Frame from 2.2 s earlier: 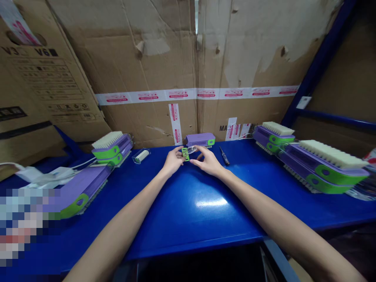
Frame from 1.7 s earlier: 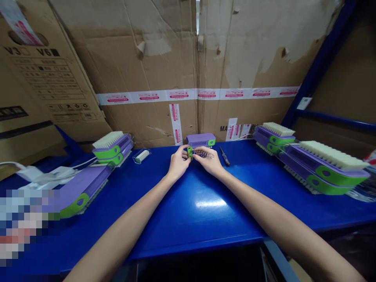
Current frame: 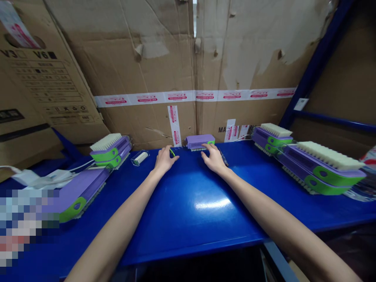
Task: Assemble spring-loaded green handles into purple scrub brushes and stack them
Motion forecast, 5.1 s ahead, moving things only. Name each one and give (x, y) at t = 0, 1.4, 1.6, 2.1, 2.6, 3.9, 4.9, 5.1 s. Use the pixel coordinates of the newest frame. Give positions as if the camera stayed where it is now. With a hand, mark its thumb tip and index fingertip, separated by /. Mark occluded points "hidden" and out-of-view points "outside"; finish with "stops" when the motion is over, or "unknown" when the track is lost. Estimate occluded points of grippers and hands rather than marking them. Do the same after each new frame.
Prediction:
purple and green scrub brush: (200, 142) (193, 150) (193, 149) (193, 149) (193, 150) stops
left hand: (178, 156)/(172, 147) (184, 161)/(177, 147) (185, 161)/(178, 149) (184, 161)/(180, 149) (179, 157)/(176, 146) (180, 153)/(178, 151) (180, 154)/(179, 150) (180, 154)/(180, 150)
right hand: (203, 152)/(201, 145) (205, 155)/(199, 146) (204, 155)/(199, 146) (203, 155)/(198, 146) (203, 156)/(198, 146) (202, 158)/(197, 147) stops

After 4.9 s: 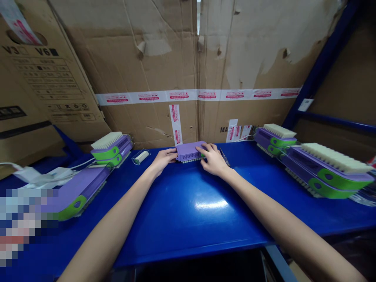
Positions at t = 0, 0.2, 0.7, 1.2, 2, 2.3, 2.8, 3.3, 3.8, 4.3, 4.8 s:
small cream brush head: (142, 157) (142, 157) (142, 157) (142, 157) (142, 157) (142, 157) (142, 157) (142, 157) (142, 157) (145, 153) (149, 150)
clear plastic cap: (140, 159) (140, 159) (140, 159) (140, 159) (140, 159) (140, 159) (140, 159) (140, 159) (140, 159) (144, 156) (148, 153)
left hand: (181, 154)/(180, 150) (182, 154)/(181, 149) (182, 156)/(181, 154) (186, 159)/(186, 155) (185, 160)/(186, 157) (186, 160)/(183, 158) (183, 158)/(175, 149) (182, 159)/(182, 152) (182, 157)/(180, 153) (153, 152)/(146, 149) (146, 144)/(146, 145)

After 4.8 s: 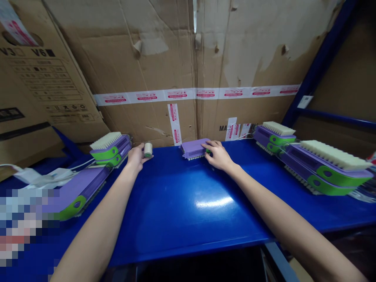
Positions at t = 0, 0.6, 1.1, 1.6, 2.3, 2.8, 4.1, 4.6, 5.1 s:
small cream brush head: (148, 150) hidden hidden hidden (166, 153) (172, 154) (173, 156) (173, 151) (173, 151)
left hand: (145, 144)/(145, 144) (152, 150)/(145, 149) (150, 144)/(146, 144) unknown
right hand: (206, 153)/(202, 145) (206, 153)/(202, 145) (205, 153)/(201, 145) (207, 147)/(208, 140) (204, 158)/(202, 142) (204, 157)/(202, 142) (201, 155)/(201, 145) (202, 152)/(203, 141) (201, 152)/(203, 140)

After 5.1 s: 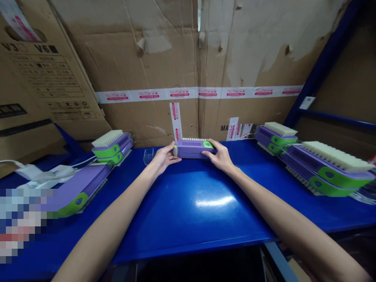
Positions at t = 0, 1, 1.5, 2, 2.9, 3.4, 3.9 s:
purple and green scrub brush: (195, 149) (200, 143) (199, 148) (196, 153) stops
small cream brush head: (175, 150) (182, 141) (180, 148) (177, 153) stops
clear plastic cap: (148, 156) hidden hidden (171, 157) (172, 152) (174, 152) (175, 152)
left hand: (175, 142)/(179, 146) (162, 138)/(164, 142) (158, 150)/(150, 154) (169, 150)/(169, 149) (175, 145)/(173, 143) (177, 149)/(172, 141) (178, 151)/(173, 142)

